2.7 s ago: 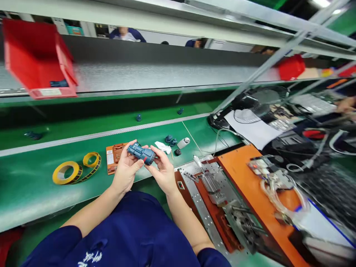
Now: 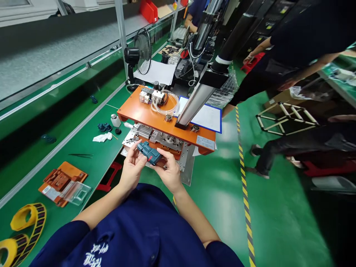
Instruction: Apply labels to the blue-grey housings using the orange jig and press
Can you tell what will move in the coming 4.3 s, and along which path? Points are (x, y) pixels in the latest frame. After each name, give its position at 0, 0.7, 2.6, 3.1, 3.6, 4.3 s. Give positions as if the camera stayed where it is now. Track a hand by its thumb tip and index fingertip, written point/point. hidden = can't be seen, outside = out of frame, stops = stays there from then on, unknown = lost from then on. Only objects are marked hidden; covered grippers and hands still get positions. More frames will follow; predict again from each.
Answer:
blue-grey housing: (149, 153) (148, 151) (176, 143) (176, 143) hidden hidden
blue-grey housing: hidden hidden (198, 167) hidden hidden outside
left hand: (147, 155)/(141, 140) (148, 150)/(150, 150) (163, 133)/(162, 131) unknown
right hand: (151, 166)/(158, 150) (139, 163)/(146, 153) (199, 166)/(195, 168) unknown

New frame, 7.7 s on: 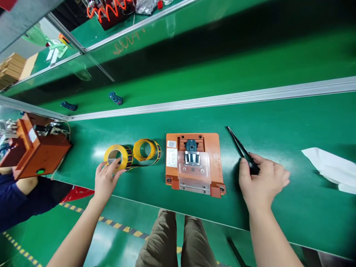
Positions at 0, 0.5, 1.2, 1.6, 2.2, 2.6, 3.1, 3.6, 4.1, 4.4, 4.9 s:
black tweezers: (241, 148) (242, 150) (240, 130) (161, 132) (204, 132) (229, 140) (231, 140) (232, 139) (229, 138) (286, 142) (234, 146)
clear hinged jig lid: (194, 168) (194, 168) (194, 168) (194, 168) (194, 168) (194, 168) (194, 168) (194, 168) (194, 168) (195, 169) (195, 206)
left hand: (124, 170)/(120, 159) (143, 136)/(146, 128) (142, 143)/(141, 144) (140, 153)/(140, 156) (153, 138)/(145, 132) (179, 177)/(180, 166) (192, 192)/(197, 180) (193, 191)/(197, 173) (191, 190)/(197, 166) (197, 182)/(189, 152) (191, 223)/(197, 215)
right hand: (243, 160)/(250, 155) (243, 161)/(252, 158) (219, 149)/(222, 142) (147, 143)/(153, 137) (183, 144)/(189, 140) (207, 150)/(211, 148) (208, 151)/(211, 148) (207, 151)/(211, 148) (209, 149)/(212, 145) (248, 149)/(252, 141) (226, 162)/(222, 146)

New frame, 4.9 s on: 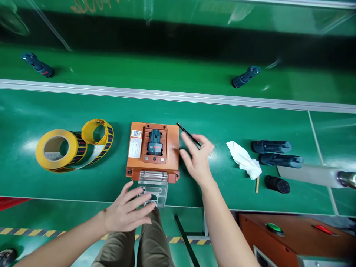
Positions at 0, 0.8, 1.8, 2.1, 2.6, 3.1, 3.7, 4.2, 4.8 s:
black tweezers: (189, 136) (197, 138) stops
left hand: (147, 210)/(153, 201) (144, 184)/(140, 164) unknown
right hand: (181, 150)/(180, 135) (160, 152)/(150, 149) unknown

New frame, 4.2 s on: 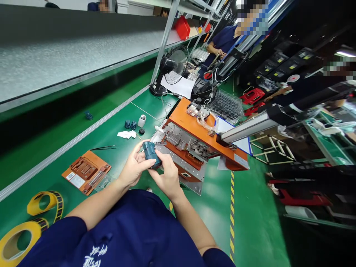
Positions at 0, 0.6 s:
blue-grey housing: (152, 154) (189, 158)
left hand: (156, 160)/(150, 141) (186, 152)/(182, 144)
right hand: (151, 166)/(155, 151) (189, 171)/(188, 158)

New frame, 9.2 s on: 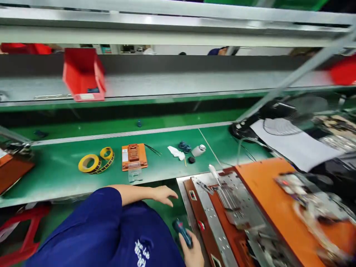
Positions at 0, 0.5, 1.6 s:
blue-grey housing: hidden (111, 134) (104, 123)
left hand: (177, 205)/(177, 199) (122, 141)/(121, 137) (141, 118)/(140, 121)

